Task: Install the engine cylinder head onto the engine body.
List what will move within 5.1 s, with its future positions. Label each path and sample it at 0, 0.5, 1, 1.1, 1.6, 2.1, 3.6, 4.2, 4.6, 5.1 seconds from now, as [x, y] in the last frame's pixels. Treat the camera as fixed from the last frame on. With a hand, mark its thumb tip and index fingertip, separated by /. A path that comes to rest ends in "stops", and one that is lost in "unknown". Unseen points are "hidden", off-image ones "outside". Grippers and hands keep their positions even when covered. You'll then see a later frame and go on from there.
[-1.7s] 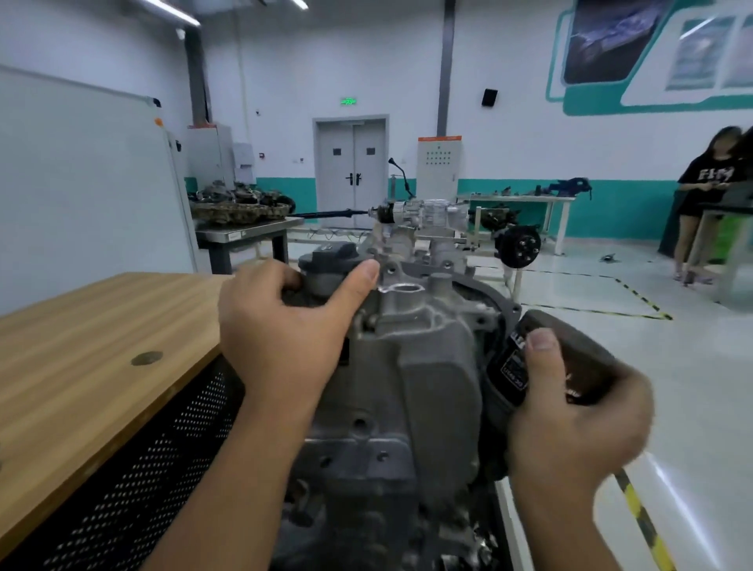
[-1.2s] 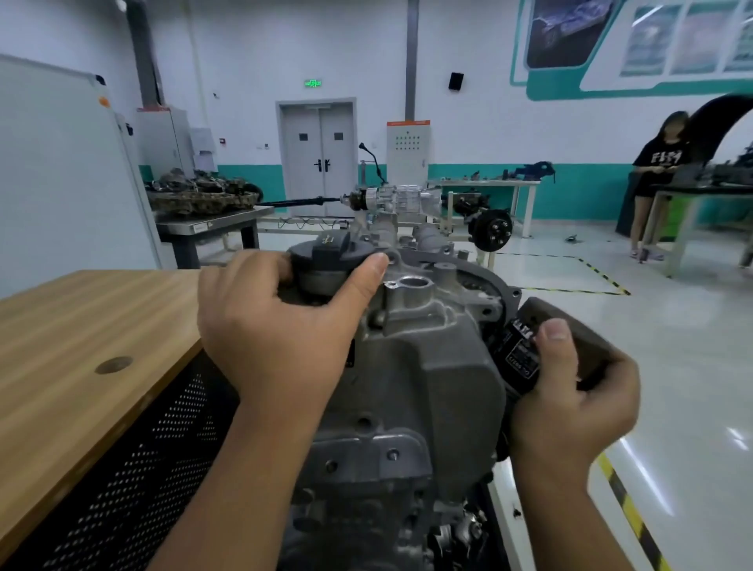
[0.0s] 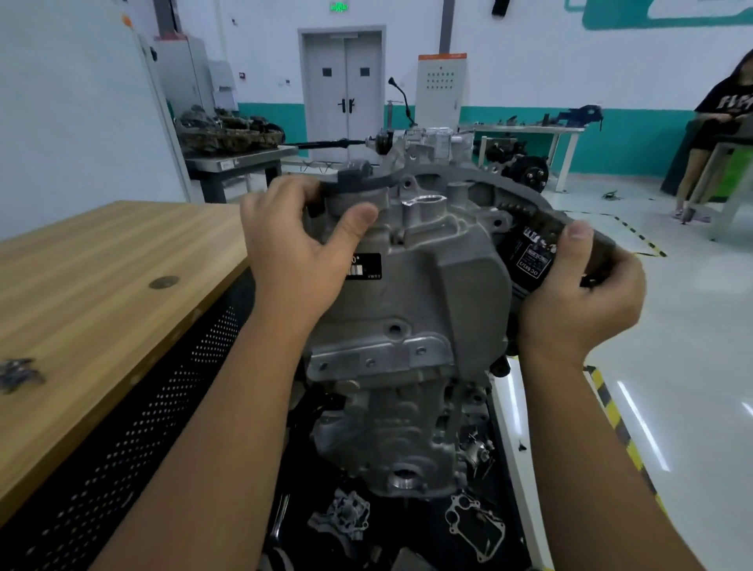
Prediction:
grey metal engine cover with oil filter: [406, 336] [409, 336] [409, 328] [410, 332] [439, 291] [432, 318] [443, 316] [425, 329] [423, 315] [424, 318]
left hand: [371, 199]/[331, 203] [353, 344]/[324, 358] [351, 345]/[376, 400] [350, 350]/[374, 401] [365, 308]/[382, 347] [371, 343]/[387, 366] [382, 311]/[380, 366] [346, 348]/[366, 380] [364, 348]/[386, 367] [367, 346]/[383, 362]
right hand: [592, 226]/[583, 250] [576, 234]/[609, 266] [414, 310]/[487, 280] [430, 314]/[490, 293] [498, 268]/[567, 254] [485, 291]/[547, 274] [511, 285]/[562, 283] [467, 327]/[530, 289] [467, 289]/[523, 265] [468, 297]/[529, 275]

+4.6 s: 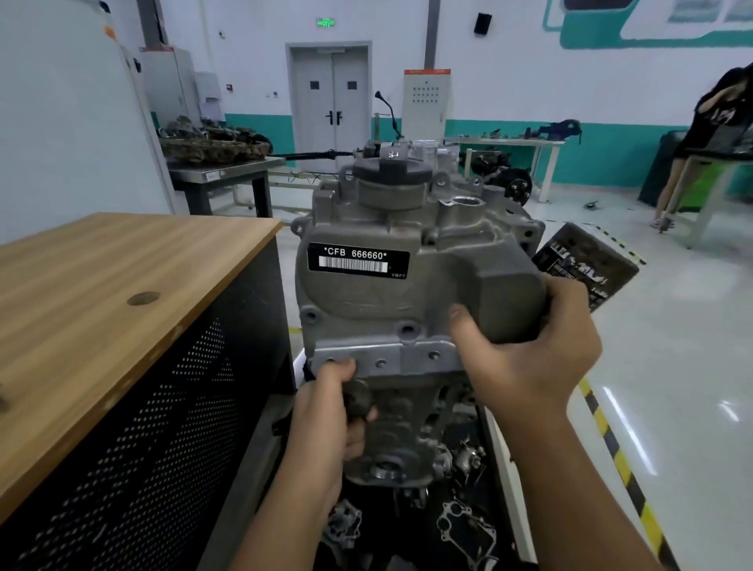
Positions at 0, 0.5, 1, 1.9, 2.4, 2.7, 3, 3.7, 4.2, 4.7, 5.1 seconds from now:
grey metal engine cover with oil filter: [412, 332] [413, 335] [425, 331] [440, 315] [437, 320] [437, 321] [427, 321] [432, 316] [431, 313] [433, 319] [430, 331]
left hand: [352, 366]/[375, 385] [354, 364]/[371, 379] [371, 353]/[383, 377] [375, 336]/[390, 374] [382, 429]/[379, 466] [395, 425]/[389, 458] [388, 418]/[383, 447] [389, 418]/[379, 444] [356, 262]/[283, 230] [417, 202]/[408, 186] [402, 214]/[394, 196]
right hand: [456, 305]/[512, 281] [458, 314]/[517, 291] [476, 312]/[539, 294] [486, 295]/[542, 297] [485, 289]/[544, 284] [485, 288]/[547, 283] [468, 288]/[532, 283] [475, 283]/[537, 293] [475, 209]/[469, 186] [459, 205]/[474, 200] [471, 219]/[489, 230]

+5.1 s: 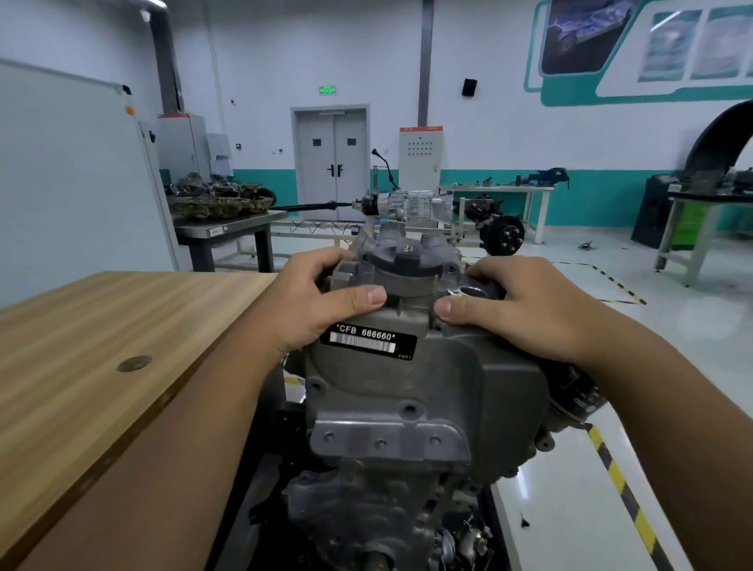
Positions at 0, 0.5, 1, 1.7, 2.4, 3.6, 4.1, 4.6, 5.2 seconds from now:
grey metal engine cover with oil filter: [409, 410] [376, 417] [372, 418] [372, 419] [371, 420] [373, 423] [375, 419] stops
left hand: [378, 293]/[373, 272] [332, 340]/[329, 285] [326, 333]/[320, 281] [296, 306]/[300, 283] [289, 305]/[300, 286] [263, 296]/[270, 287] [30, 443]/outside outside outside
right hand: [441, 302]/[466, 303] [394, 299]/[435, 309] [388, 294]/[414, 285] [405, 266]/[401, 275] [375, 421]/[476, 361] [422, 378]/[461, 343] unknown

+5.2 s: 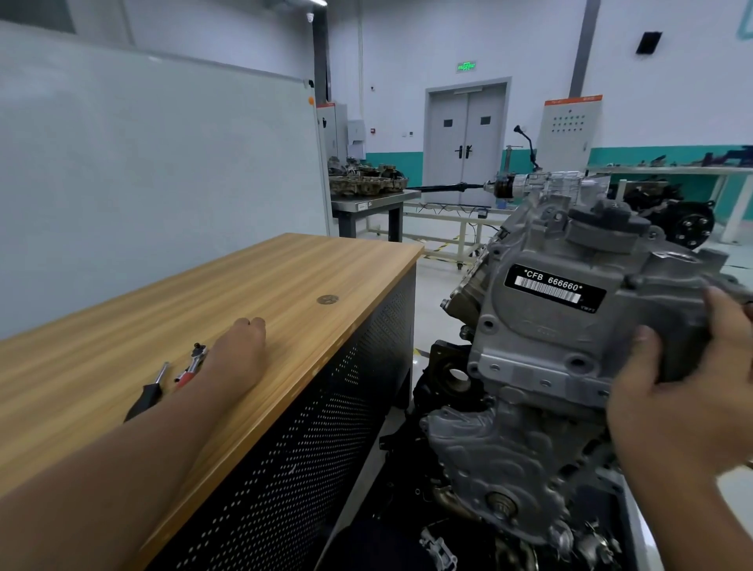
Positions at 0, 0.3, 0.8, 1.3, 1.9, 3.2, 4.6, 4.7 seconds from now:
grey metal engine cover with oil filter: [574, 365] [573, 366] [574, 365] [576, 366] [620, 365] [581, 355] stops
left hand: [251, 345]/[254, 343] [257, 344]/[255, 346] [253, 350]/[253, 344] [248, 353]/[253, 357] [675, 314]/[697, 301] [568, 326]/[499, 268] [565, 324]/[513, 274] [564, 325]/[515, 276]
right hand: [661, 334]/[729, 298] [662, 334]/[729, 298] [659, 335]/[728, 295] [650, 347]/[723, 298] [692, 294]/[683, 300] [655, 242]/[663, 235] [649, 240]/[649, 240] [642, 234]/[648, 238]

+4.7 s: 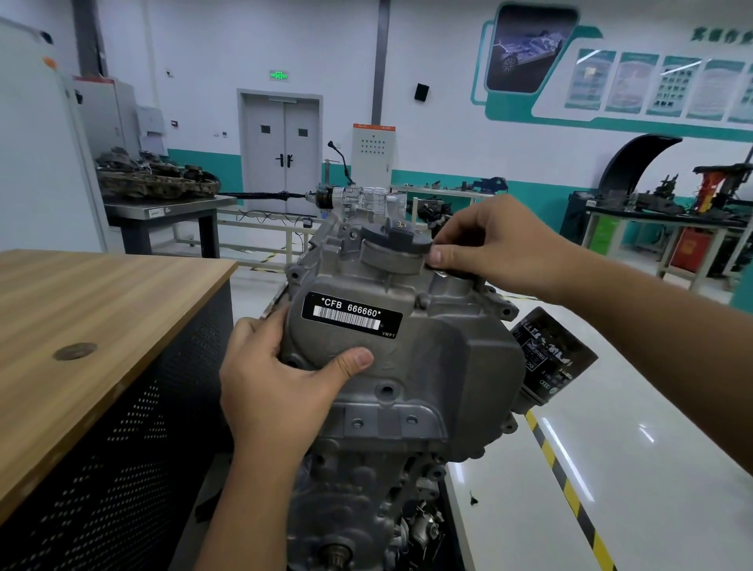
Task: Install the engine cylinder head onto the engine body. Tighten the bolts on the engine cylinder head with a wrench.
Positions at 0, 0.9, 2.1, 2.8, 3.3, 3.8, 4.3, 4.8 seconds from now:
left hand: [368, 358]/[317, 305] [334, 419]/[375, 474] [338, 416]/[365, 457] [309, 418]/[340, 375] [340, 315]/[353, 219] [125, 395]/[137, 388] outside outside
right hand: [428, 254]/[432, 257] [423, 251]/[432, 255] [446, 235]/[433, 242] [377, 409]/[370, 418] [329, 299]/[334, 323] [182, 447]/[179, 453] outside outside

